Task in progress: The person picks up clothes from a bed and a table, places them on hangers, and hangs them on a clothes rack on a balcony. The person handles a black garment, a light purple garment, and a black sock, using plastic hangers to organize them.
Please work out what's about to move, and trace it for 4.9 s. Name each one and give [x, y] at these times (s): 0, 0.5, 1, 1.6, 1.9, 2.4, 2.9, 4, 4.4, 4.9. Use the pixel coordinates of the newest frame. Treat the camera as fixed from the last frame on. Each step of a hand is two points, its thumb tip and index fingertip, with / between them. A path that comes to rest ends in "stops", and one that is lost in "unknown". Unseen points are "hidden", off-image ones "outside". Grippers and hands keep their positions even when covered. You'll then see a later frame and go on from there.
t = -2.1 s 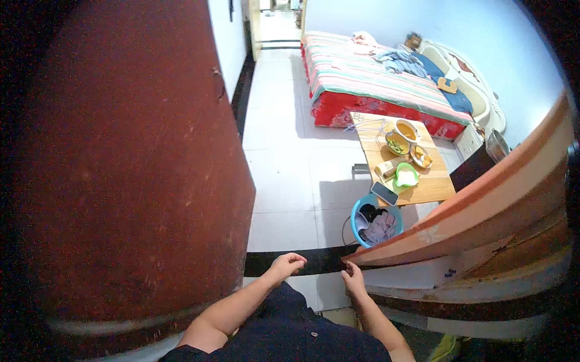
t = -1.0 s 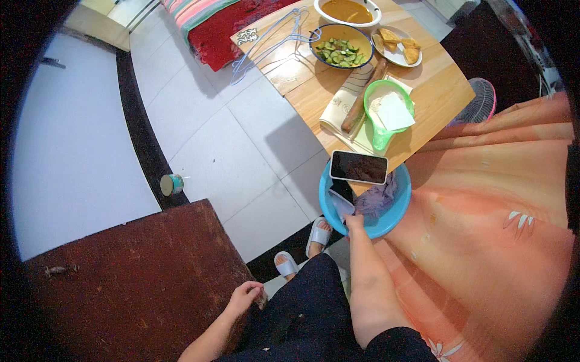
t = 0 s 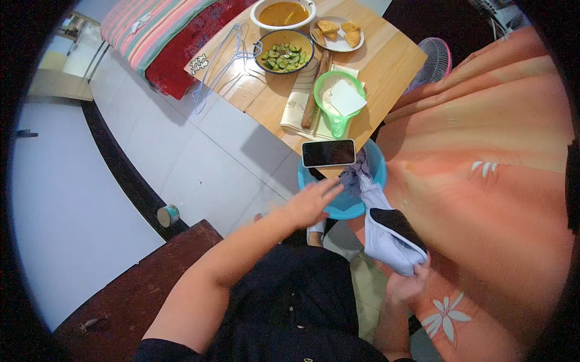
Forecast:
light purple sun hat with black visor: [382, 226] [414, 324] [380, 256] [382, 285] [375, 258] [391, 292] [382, 280] [374, 248] [374, 262] [384, 243]
left hand: [328, 215]/[341, 188] [368, 234]/[373, 218] [387, 264]/[403, 238] [389, 356]/[408, 341] [317, 247]/[327, 227] [334, 228]/[340, 236] [364, 238]/[375, 237] [326, 221]/[334, 230] [358, 225]/[367, 224] [378, 263]/[395, 249]
right hand: [419, 266]/[421, 242] outside/[469, 361] [360, 264]/[367, 250] [379, 214]/[365, 212] [418, 244]/[411, 232] [434, 307]/[429, 288] [428, 272]/[416, 261] [400, 242]/[384, 227] [380, 257]/[369, 240] [383, 224]/[367, 221]

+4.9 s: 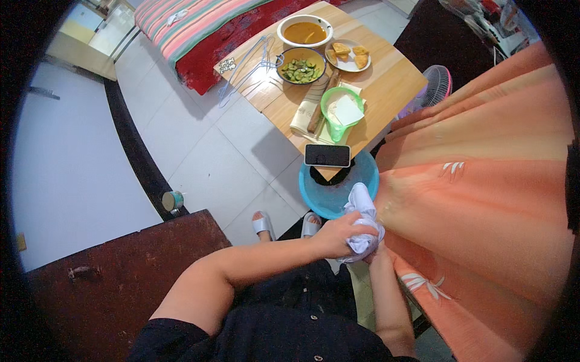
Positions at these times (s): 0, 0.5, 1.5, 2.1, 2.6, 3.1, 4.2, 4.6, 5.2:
light purple sun hat with black visor: [364, 228] [365, 221] [363, 223] [364, 213] [358, 210] [352, 208] [387, 217] [386, 210] [350, 215]
black smartphone: [327, 156] [327, 156] [327, 156] [327, 159] [272, 122] [276, 102] stops
left hand: [359, 246]/[373, 233] [360, 243]/[375, 239] [339, 200]/[328, 199] [310, 164]/[309, 168] [258, 137]/[259, 141] [270, 122]/[272, 129] [382, 231]/[400, 215] [373, 233]/[389, 223] [266, 161]/[267, 155]
right hand: [368, 218]/[354, 216] [369, 214]/[360, 216] [387, 211]/[375, 203] [389, 201]/[375, 190] [384, 205]/[373, 193] [386, 205]/[376, 191] [394, 201]/[377, 195] [386, 195]/[372, 194] [373, 199]/[361, 191]

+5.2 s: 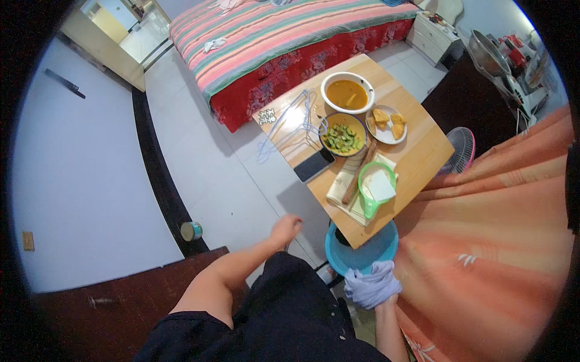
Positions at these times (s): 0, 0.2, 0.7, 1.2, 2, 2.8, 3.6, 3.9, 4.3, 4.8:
light purple sun hat with black visor: [372, 285] [364, 286] [342, 279] [345, 283] [340, 282] [342, 281] [367, 299] [385, 297] [371, 292] [374, 299]
light blue clothes hanger: [289, 127] [289, 127] [294, 123] [290, 117] [277, 111] [266, 100] [378, 147] [425, 218] [431, 273] [424, 270]
pale lavender clothes hanger: [295, 126] [295, 126] [295, 126] [295, 126] [290, 125] [277, 121] [369, 181] [431, 189] [427, 220] [399, 201]
left hand: [301, 226]/[301, 219] [280, 162]/[281, 157] [286, 141]/[286, 138] [279, 133]/[284, 129] [278, 127]/[281, 123] [256, 126]/[256, 125] [324, 162]/[340, 153] [379, 227]/[395, 222] [387, 276]/[403, 271] [371, 261]/[390, 258]
right hand: [394, 273]/[385, 265] [387, 276]/[377, 267] [371, 280]/[361, 268] [372, 284]/[363, 273] [367, 286]/[359, 274] [368, 286]/[361, 274] [389, 302]/[384, 289] [403, 292]/[413, 271] [398, 280]/[401, 258] [394, 283]/[388, 278]

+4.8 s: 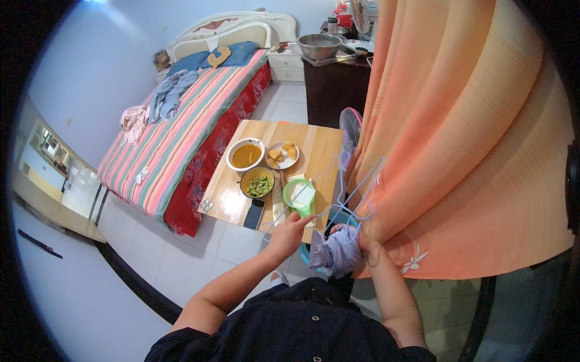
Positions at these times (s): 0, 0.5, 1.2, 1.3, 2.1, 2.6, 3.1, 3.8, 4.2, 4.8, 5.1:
light purple sun hat with black visor: [337, 252] [336, 264] [321, 260] [323, 259] hidden hidden hidden [237, 296] [166, 299] [118, 287] [136, 280]
light blue clothes hanger: [344, 206] [341, 214] [194, 225] [186, 238] [190, 198] [182, 199] [178, 238] [180, 261] [95, 281] [53, 259] [56, 244]
pale lavender clothes hanger: [313, 190] [334, 186] [246, 212] [234, 199] [234, 199] [234, 199] [234, 199] [234, 199] [234, 199] [234, 199] hidden
left hand: [303, 226]/[312, 216] [332, 244]/[326, 240] [207, 236]/[209, 238] [194, 237]/[197, 240] [201, 205]/[202, 207] [191, 208]/[193, 211] [198, 238]/[206, 235] [216, 294]/[215, 277] [131, 302]/[124, 290] [71, 270]/[75, 257] [77, 267]/[82, 257]
right hand: [339, 232]/[333, 232] [330, 245]/[327, 244] [321, 245]/[314, 239] [323, 244]/[318, 238] unknown

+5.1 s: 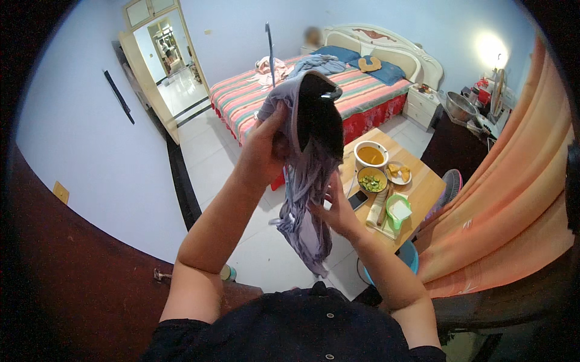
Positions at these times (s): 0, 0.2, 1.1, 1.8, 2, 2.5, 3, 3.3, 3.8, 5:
light purple sun hat with black visor: [308, 163] [306, 158] [307, 164] [308, 168] [322, 154] [343, 159] [320, 163] [311, 172] [289, 179] [292, 185]
light blue clothes hanger: [272, 72] [263, 73] [229, 90] [226, 150] [232, 141] [257, 205] [301, 194] [306, 197] [288, 198] [279, 211]
left hand: [276, 105]/[287, 105] [261, 101]/[275, 101] [235, 104]/[245, 98] [236, 145]/[239, 142] [219, 161]/[224, 156] [239, 207]/[245, 196] [288, 193]/[282, 178] [297, 180]/[281, 157] [265, 157]/[271, 155] [260, 180]/[266, 182]
right hand: [313, 204]/[328, 171] [338, 184]/[334, 174] [369, 174]/[369, 166] [349, 99]/[339, 102] [346, 93]/[337, 99] [361, 95]/[353, 102] [345, 104]/[331, 112] [315, 109]/[303, 117] [312, 136]/[299, 133] [337, 165]/[331, 162]

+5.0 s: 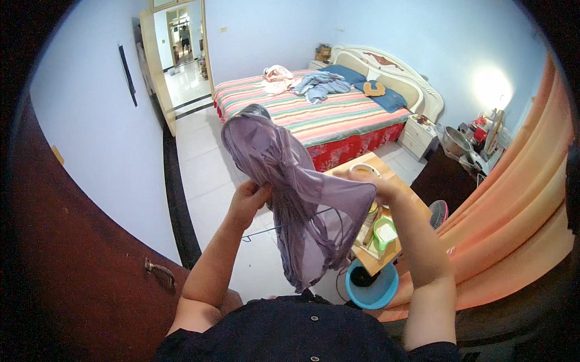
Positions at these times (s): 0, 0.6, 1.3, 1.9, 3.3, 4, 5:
light purple sun hat with black visor: [295, 195] [265, 184] [275, 185] [264, 187] [353, 230] [408, 309] [429, 355]
light blue clothes hanger: [281, 217] [229, 201] [184, 154] [200, 149] [318, 195] [403, 274] [479, 289]
left hand: [267, 185]/[271, 188] [218, 174]/[220, 172] [203, 155]/[208, 144] [220, 148]/[223, 137] [325, 196]/[329, 194] [404, 287]/[411, 280] [400, 271]/[403, 270]
right hand: [338, 181]/[331, 178] [347, 156]/[342, 158] [338, 186]/[337, 167] [296, 164]/[315, 142] [394, 162]/[391, 178] [432, 327]/[450, 309] [459, 351]/[472, 344]

